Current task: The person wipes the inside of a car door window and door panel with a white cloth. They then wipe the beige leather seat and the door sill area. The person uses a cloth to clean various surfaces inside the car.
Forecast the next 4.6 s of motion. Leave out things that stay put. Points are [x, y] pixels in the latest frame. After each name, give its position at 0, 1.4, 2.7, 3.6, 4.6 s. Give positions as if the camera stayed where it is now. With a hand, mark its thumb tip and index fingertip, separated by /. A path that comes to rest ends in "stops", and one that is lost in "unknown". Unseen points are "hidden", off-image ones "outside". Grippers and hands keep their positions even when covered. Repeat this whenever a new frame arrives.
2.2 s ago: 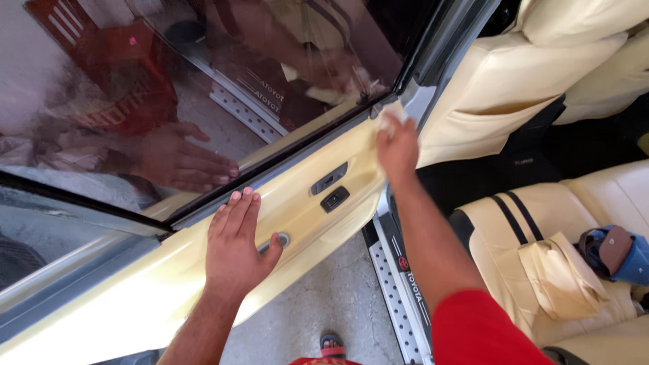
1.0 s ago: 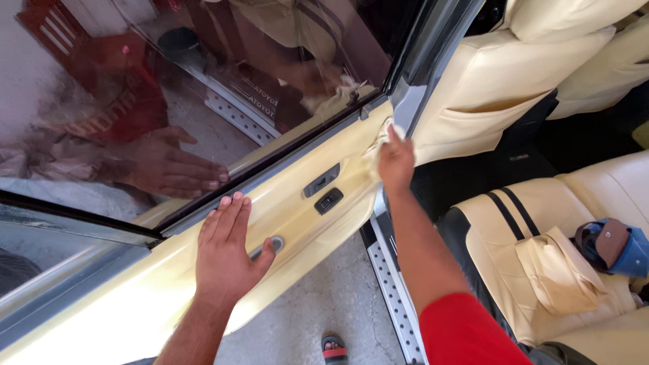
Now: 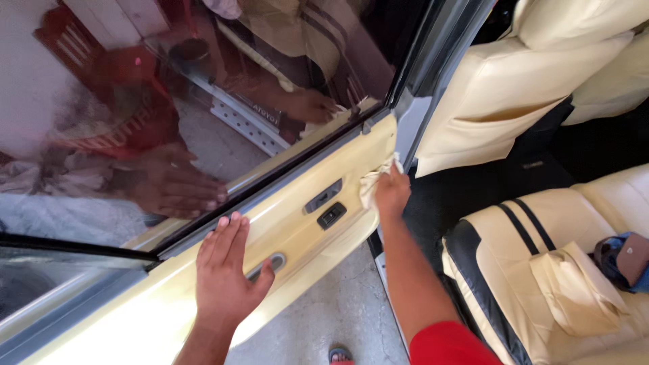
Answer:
white cloth: [374, 182] [390, 178] [383, 127] [282, 191] [343, 160]
left hand: [267, 260]/[245, 221] [270, 259]/[249, 218] [270, 261]/[248, 221] [271, 259]/[250, 216] [111, 338]/[59, 337]
right hand: [383, 171]/[390, 157] [397, 171]/[406, 167] [392, 117]/[396, 107] [289, 209]/[289, 193] [342, 156]/[345, 142]

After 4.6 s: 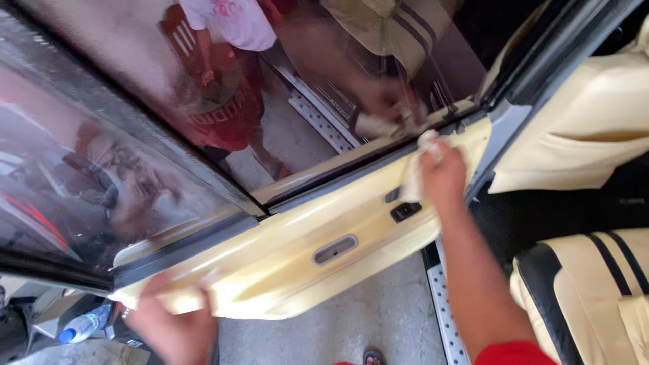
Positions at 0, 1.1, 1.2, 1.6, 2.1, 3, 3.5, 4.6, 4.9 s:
white cloth: [421, 162] [359, 214] [360, 217] outside [431, 246] [475, 149] [347, 230] outside outside
car door with cream panel: [319, 218] [305, 216] [306, 215] [309, 223] [323, 226] [346, 212] [346, 213] [309, 241] [309, 241]
left hand: [201, 284]/[166, 273] [139, 274]/[83, 262] [140, 274]/[82, 263] [137, 284]/[79, 272] [191, 318]/[152, 295] [309, 271]/[286, 242] [320, 261]/[300, 229] outside/[267, 335] outside/[279, 358]
right hand: [421, 159]/[426, 144] [361, 209]/[374, 193] [370, 212]/[382, 202] [202, 356]/[200, 339] [444, 244]/[456, 232] [472, 154]/[474, 135] [345, 226]/[355, 199] outside/[298, 332] outside/[315, 358]

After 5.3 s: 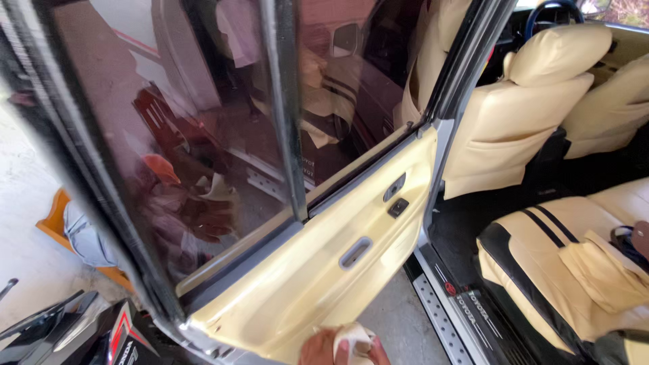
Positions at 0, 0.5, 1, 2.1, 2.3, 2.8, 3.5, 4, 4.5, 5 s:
white cloth: [354, 343] [354, 262] [340, 263] [358, 263] [255, 331] [322, 288] [283, 323] [279, 306] [244, 338] [229, 322]
car door with cream panel: [333, 218] [333, 218] [300, 254] [304, 250] [304, 249] [309, 242] [303, 244] [304, 252] stops
left hand: [344, 334]/[333, 317] [220, 348]/[165, 354] [227, 324]/[180, 317] [230, 307]/[181, 315] [228, 304]/[182, 313] [222, 301]/[185, 301] [220, 299]/[180, 315] [227, 311]/[173, 335] [227, 321]/[161, 348] [222, 316]/[155, 344]
right hand: [354, 324]/[345, 333] [350, 273]/[353, 260] [335, 272]/[339, 259] [349, 268]/[352, 264] [272, 335]/[272, 326] [315, 295]/[323, 287] [291, 325]/[293, 321] [296, 310]/[287, 307] [256, 341]/[246, 341] [240, 323]/[225, 332]

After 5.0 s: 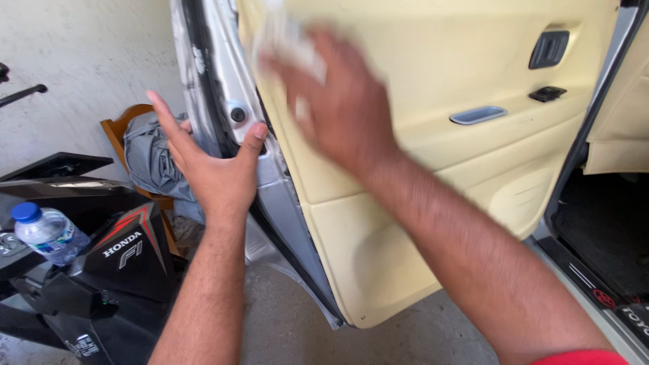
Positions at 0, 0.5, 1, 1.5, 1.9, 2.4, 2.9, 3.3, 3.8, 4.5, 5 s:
white cloth: [287, 49] [416, 133] [418, 197] [427, 238] [461, 249] [425, 273] [371, 266] [454, 266] [411, 265] [438, 227] [491, 171]
car door with cream panel: [411, 101] [408, 102] [410, 114] [412, 128] [404, 144] [428, 159] stops
left hand: [267, 127]/[150, 102] [263, 139]/[173, 107] [271, 146]/[197, 117] [268, 149]/[214, 121] [265, 145]/[222, 119] [381, 202]/[379, 158] [417, 188]/[404, 141] [414, 178]/[401, 132] [394, 175]/[384, 146] [400, 176]/[387, 142] [411, 173]/[390, 137]
right hand: [301, 96]/[274, 61] [404, 167]/[402, 146] [397, 212]/[422, 189] [420, 243]/[430, 237] [446, 256]/[454, 248] [418, 288]/[426, 273] [359, 286]/[359, 270] [445, 285]/[450, 270] [409, 280]/[406, 264] [445, 221]/[452, 210] [496, 186]/[509, 170]

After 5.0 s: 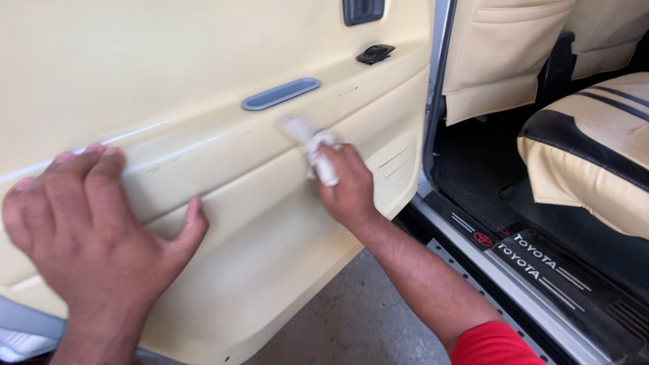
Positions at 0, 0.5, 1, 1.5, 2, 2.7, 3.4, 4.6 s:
white cloth: [316, 149] [432, 105] [328, 239] [378, 206] [300, 274] [356, 257] hidden [641, 142]
left hand: [187, 202]/[111, 167] [168, 198]/[136, 188] [177, 182]/[153, 181] [186, 198]/[131, 155] [199, 191]/[149, 144] [187, 210]/[139, 159] unknown
right hand: [329, 163]/[332, 143] [429, 104]/[431, 100] [326, 239]/[327, 236] [371, 215]/[374, 215] [310, 274]/[321, 247] [400, 258]/[376, 217] unknown

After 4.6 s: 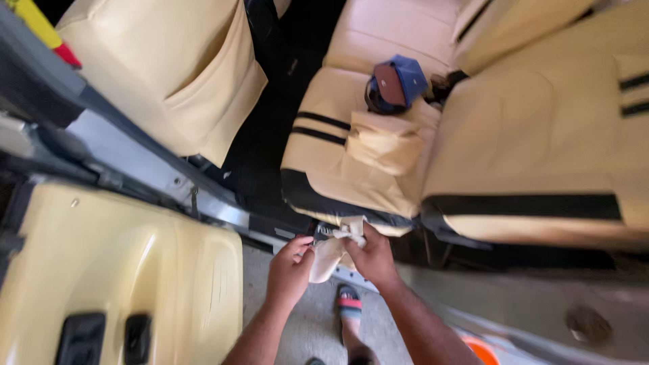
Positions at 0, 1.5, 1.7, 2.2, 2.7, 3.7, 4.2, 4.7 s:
white cloth: [333, 248] [329, 182] [341, 191] [338, 193] [325, 190] [330, 194] [365, 223] [324, 245]
left hand: [315, 246]/[314, 237] [315, 176]/[308, 155] [315, 175]/[307, 154] [315, 176]/[308, 154] [320, 176]/[304, 156] [313, 176]/[298, 156] [311, 175]/[296, 156] [321, 222]/[332, 219]
right hand: [343, 238]/[344, 223] [326, 171]/[329, 164] [337, 176]/[340, 169] [331, 174]/[334, 166] [311, 167]/[318, 160] [319, 171]/[324, 164] [355, 195]/[357, 192] [329, 234]/[331, 220]

